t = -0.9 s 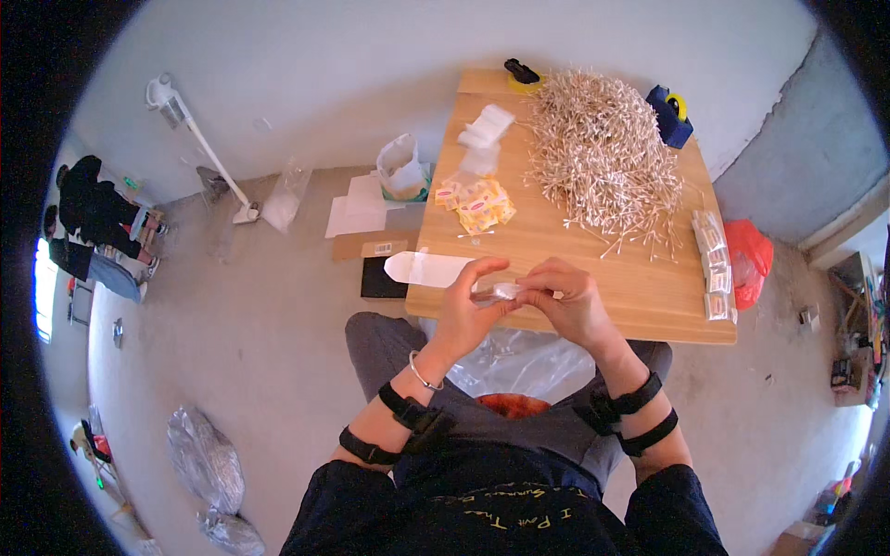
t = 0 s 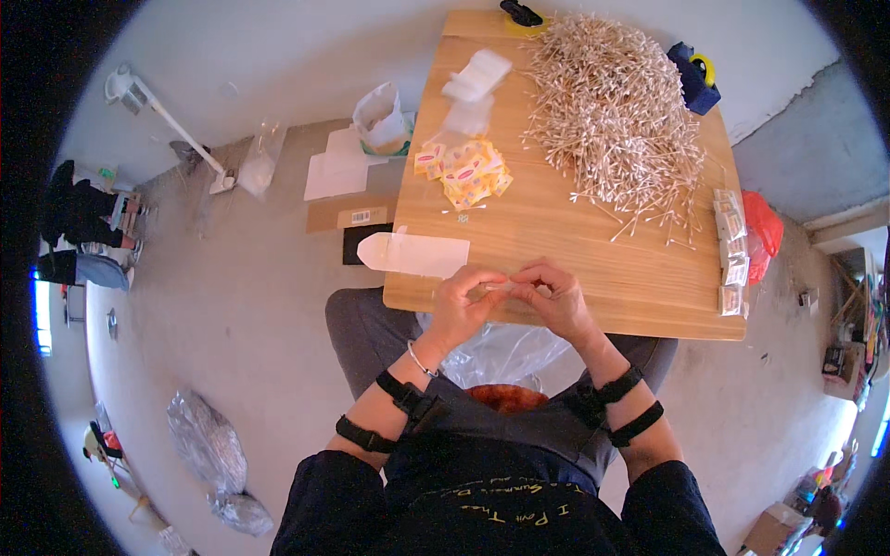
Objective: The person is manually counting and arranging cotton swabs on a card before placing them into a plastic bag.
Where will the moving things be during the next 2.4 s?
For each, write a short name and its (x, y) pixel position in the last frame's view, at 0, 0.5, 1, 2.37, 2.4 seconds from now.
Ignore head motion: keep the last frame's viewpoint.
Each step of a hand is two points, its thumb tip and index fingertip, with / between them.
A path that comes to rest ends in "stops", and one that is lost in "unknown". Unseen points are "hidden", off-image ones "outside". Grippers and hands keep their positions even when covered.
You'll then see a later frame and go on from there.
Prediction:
left hand: (501, 292)/(501, 279) (503, 279)/(504, 282) (495, 274)/(500, 279) (514, 285)/(510, 272) (513, 285)/(510, 272)

